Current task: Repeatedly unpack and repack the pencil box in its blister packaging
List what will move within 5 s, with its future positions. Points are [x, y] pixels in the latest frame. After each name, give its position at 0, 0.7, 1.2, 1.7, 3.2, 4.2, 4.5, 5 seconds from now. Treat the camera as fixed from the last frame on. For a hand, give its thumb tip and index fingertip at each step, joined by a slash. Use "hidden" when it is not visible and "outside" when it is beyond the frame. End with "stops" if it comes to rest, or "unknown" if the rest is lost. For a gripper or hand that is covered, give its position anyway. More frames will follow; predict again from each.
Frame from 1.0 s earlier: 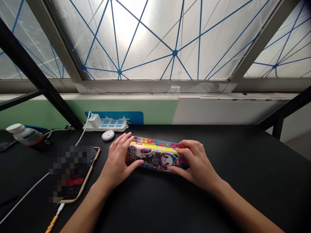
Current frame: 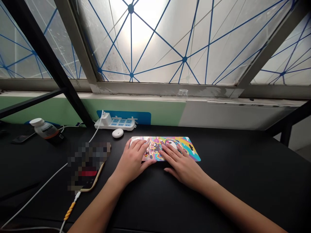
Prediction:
green cartoon pencil box: [158, 152] [154, 151] [156, 148] [152, 148] [158, 142] [164, 172] [163, 171] [166, 174]
colorful printed backing card: [164, 149] [181, 149] [189, 150] [220, 159] [162, 168] stops
clear plastic blister tray: [160, 153] [155, 151] [159, 149] [155, 148] [156, 140] stops
left hand: [153, 159]/[150, 146] [149, 155]/[144, 142] [165, 146]/[158, 134] [157, 146]/[153, 135] [158, 139]/[157, 137] [145, 181]/[153, 177] [144, 183]/[141, 159] [143, 184]/[133, 153]
right hand: [166, 167]/[159, 151] [186, 163]/[178, 152] [166, 162]/[161, 145] [209, 159]/[192, 146] [167, 144]/[169, 136] [196, 179]/[182, 169] [183, 186]/[177, 166] [191, 152]/[187, 151]

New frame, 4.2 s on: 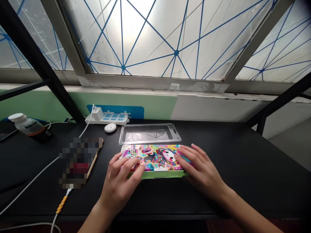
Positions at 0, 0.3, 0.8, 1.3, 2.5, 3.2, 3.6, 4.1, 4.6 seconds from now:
green cartoon pencil box: [156, 161] [155, 161] [158, 163] [159, 161] [154, 157] [156, 159] [155, 155] [152, 140] [147, 132]
left hand: [138, 170]/[146, 166] [137, 172]/[134, 151] [137, 173]/[127, 145] [134, 167]/[127, 146] [134, 165]/[127, 144] [133, 167]/[129, 148] [120, 160]/[121, 147] [131, 147]/[126, 131] [138, 137]/[130, 128]
right hand: [185, 165]/[173, 157] [173, 172]/[168, 155] [181, 141]/[178, 142] [182, 170]/[183, 147] [153, 144]/[153, 145] [185, 186]/[178, 152] [184, 157]/[181, 147] [179, 149]/[179, 133] [166, 140]/[165, 128]

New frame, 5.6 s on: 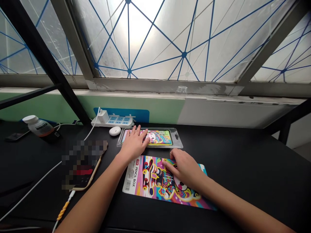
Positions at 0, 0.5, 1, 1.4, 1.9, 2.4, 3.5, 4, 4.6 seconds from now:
green cartoon pencil box: [148, 137] [146, 148] [144, 147] [145, 147] [144, 148] [149, 150] [170, 154] hidden hidden
colorful printed backing card: [165, 181] [197, 157] [212, 158] [212, 158] [211, 156] [213, 159] [211, 165] [171, 155] [174, 153]
clear plastic blister tray: [150, 138] [147, 149] [147, 148] [147, 149] [147, 149] [151, 151] [172, 155] [167, 155] hidden
left hand: [149, 138]/[147, 130] [153, 142]/[149, 138] [160, 150]/[160, 139] [160, 151]/[161, 141] [159, 151]/[161, 141] [166, 153]/[165, 138] [138, 126]/[147, 127] [135, 125]/[145, 127] [145, 137]/[142, 125]
right hand: [164, 161]/[172, 162] [190, 141]/[193, 145] [185, 143]/[185, 145] [186, 145]/[184, 145] [188, 143]/[187, 143] [184, 145]/[185, 146] [189, 153]/[187, 142] [145, 145]/[147, 138] [188, 150]/[186, 142]

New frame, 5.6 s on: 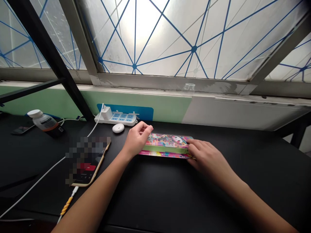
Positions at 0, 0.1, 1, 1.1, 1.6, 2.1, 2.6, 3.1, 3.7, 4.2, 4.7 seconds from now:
green cartoon pencil box: [164, 144] [165, 144] [183, 144] [183, 144] [176, 144] [170, 145] [165, 145] [164, 144] [159, 140] stops
colorful printed backing card: [166, 151] [166, 152] [182, 136] [181, 139] [172, 146] [173, 145] [195, 147] [200, 147] [223, 151] [185, 179] [171, 169]
clear plastic blister tray: [165, 145] [165, 144] [183, 145] [182, 145] [177, 145] [171, 145] [166, 145] [165, 144] [159, 143] [165, 140] [170, 143]
left hand: [151, 125]/[151, 132] [159, 136]/[156, 132] [165, 144]/[161, 125] [162, 144]/[162, 133] [165, 156]/[163, 146] [169, 156]/[162, 132] [167, 154]/[161, 133] [169, 147]/[164, 133] [151, 139]/[152, 134] [155, 138]/[155, 130] [160, 141]/[160, 134]
right hand: [188, 153]/[188, 152] [183, 156]/[183, 153] [195, 152]/[200, 138] [192, 152]/[195, 143] [178, 156]/[174, 144] [168, 164]/[165, 143] [200, 166]/[192, 145] [164, 162]/[160, 140] [205, 149]/[191, 140] [149, 199]/[142, 179] [144, 184]/[139, 172]

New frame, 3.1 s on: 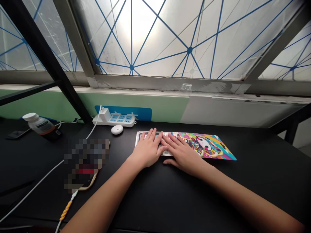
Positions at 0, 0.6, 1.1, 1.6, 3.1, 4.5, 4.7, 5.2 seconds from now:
green cartoon pencil box: [163, 144] [158, 141] [158, 141] [158, 141] [174, 148] [174, 175] [174, 174] [172, 172]
colorful printed backing card: [198, 146] [220, 149] [185, 179] [170, 170] [169, 167] stops
left hand: [168, 147]/[163, 133] [150, 140]/[151, 134] [154, 138]/[154, 130] [158, 141]/[159, 134] [148, 149]/[154, 141] [143, 182]/[140, 158] [143, 179]/[140, 159] [141, 174]/[139, 161]
right hand: [163, 162]/[159, 140] [204, 148]/[189, 139] [149, 199]/[142, 180] [144, 185]/[139, 172] [193, 150]/[191, 141] [206, 188]/[196, 166] [197, 191]/[200, 163] [193, 162]/[201, 166]

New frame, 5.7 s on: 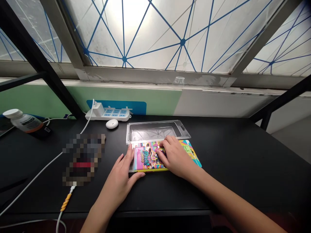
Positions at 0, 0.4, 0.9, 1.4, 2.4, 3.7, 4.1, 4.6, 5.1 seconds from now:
green cartoon pencil box: [161, 157] [161, 156] [161, 157] [162, 156] [157, 132] [146, 137] [146, 144] [144, 144] [147, 144]
colorful printed backing card: [164, 156] [164, 156] [164, 156] [164, 156] [164, 156] [193, 148] [202, 146] [211, 146] [210, 149]
clear plastic blister tray: [157, 131] [157, 131] [157, 131] [157, 131] [157, 131] [149, 138] [149, 143] [150, 144] [153, 144]
left hand: [140, 170]/[133, 144] [137, 165]/[134, 145] [138, 168]/[133, 147] [133, 166]/[131, 147] [149, 137]/[141, 125] [153, 137]/[150, 132] [155, 140]/[152, 134] [157, 142]/[156, 133] [158, 140]/[157, 133]
right hand: [158, 150]/[160, 150] [159, 146]/[161, 144] [191, 183]/[183, 153] [188, 164]/[188, 145] [169, 150]/[169, 134] [186, 136]/[194, 142] [178, 135]/[179, 137] [186, 133]/[188, 134] [184, 135]/[185, 137]

